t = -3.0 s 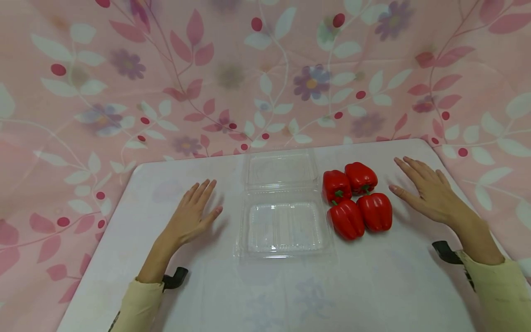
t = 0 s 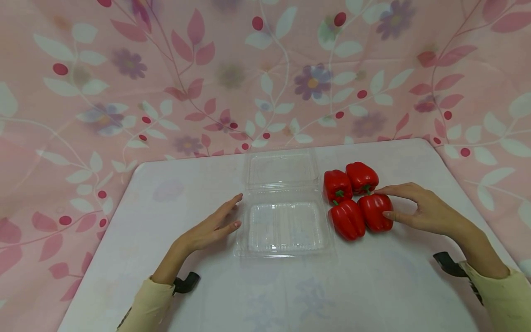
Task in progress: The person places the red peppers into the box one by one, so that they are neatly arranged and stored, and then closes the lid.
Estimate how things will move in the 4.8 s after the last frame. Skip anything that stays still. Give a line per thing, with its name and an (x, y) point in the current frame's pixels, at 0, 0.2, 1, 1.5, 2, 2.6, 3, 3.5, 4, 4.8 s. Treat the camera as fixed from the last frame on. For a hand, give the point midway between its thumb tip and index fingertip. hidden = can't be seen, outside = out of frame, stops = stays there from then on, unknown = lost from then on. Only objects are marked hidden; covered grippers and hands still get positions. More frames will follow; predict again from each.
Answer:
red bell pepper: (376, 212) (376, 212) (382, 213) (384, 213) (385, 214) (385, 213) (386, 213) (389, 208) (385, 202) (353, 200)
right hand: (381, 207) (381, 208) (386, 210) (387, 210) (391, 213) (390, 213) (390, 213) (395, 209) (393, 202) (362, 200)

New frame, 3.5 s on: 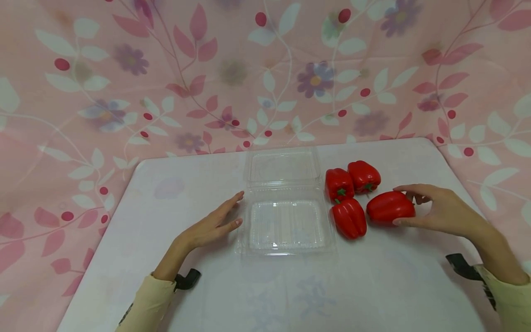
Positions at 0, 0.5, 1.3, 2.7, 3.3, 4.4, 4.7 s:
red bell pepper: (391, 207) (388, 201) (356, 199) (305, 208) (287, 216) (269, 230) (268, 230)
right hand: (397, 209) (395, 202) (364, 199) (310, 209) (291, 218) (271, 232) (268, 232)

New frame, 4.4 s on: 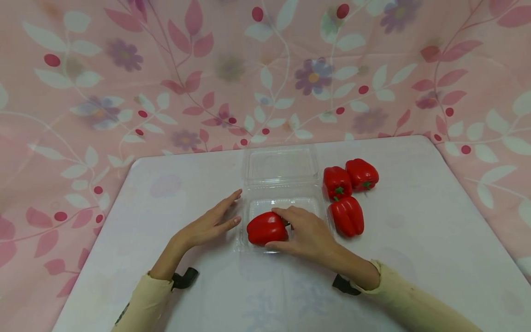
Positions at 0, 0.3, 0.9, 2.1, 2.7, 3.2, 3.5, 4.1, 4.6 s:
right hand: (268, 231) (266, 231) (267, 231) (303, 212) (320, 208) (333, 208) (337, 208) (344, 209) (345, 210)

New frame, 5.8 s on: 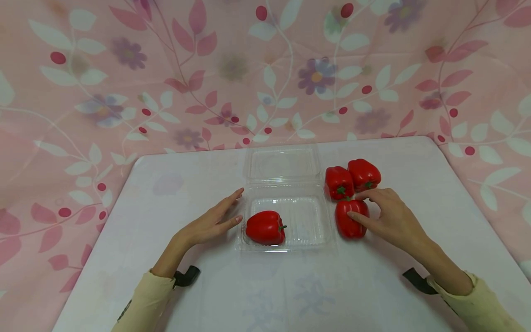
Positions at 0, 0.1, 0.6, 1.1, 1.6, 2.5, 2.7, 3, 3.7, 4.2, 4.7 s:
red bell pepper: (352, 219) (353, 219) (354, 219) (355, 218) (355, 219) (355, 219) (354, 218) (356, 217) (359, 210) (349, 207) (335, 209)
right hand: (352, 211) (353, 211) (353, 208) (355, 213) (358, 218) (360, 222) (360, 222) (363, 220) (366, 212) (357, 211) (342, 212)

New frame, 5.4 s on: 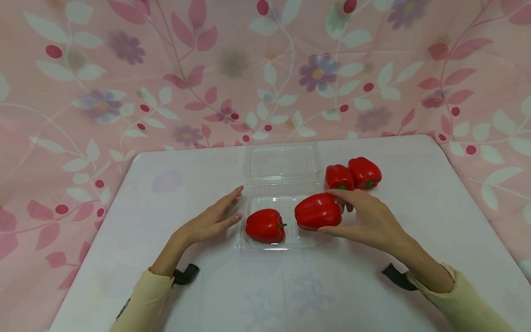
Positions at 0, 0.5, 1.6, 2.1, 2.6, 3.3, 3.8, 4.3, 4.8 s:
red bell pepper: (318, 211) (310, 216) (306, 222) stops
right hand: (325, 214) (314, 219) (312, 226) (312, 225) (315, 221) (337, 204) (350, 197) (357, 190) (363, 185)

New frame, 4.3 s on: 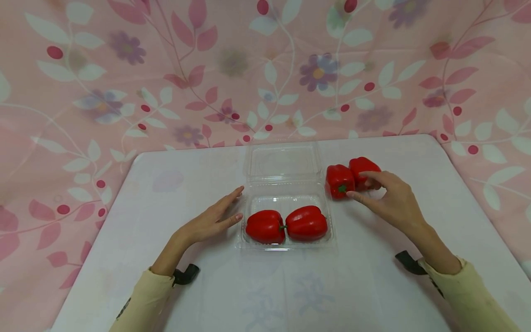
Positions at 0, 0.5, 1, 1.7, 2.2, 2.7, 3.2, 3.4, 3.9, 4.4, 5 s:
red bell pepper: (365, 171) (365, 171) (365, 172) (367, 172) (369, 172) (370, 174) (373, 175) (372, 175) (374, 174) stops
right hand: (358, 190) (363, 185) (366, 179) (369, 178) (373, 177) (380, 177) (385, 176) (381, 176) (383, 174) (383, 174) (388, 172)

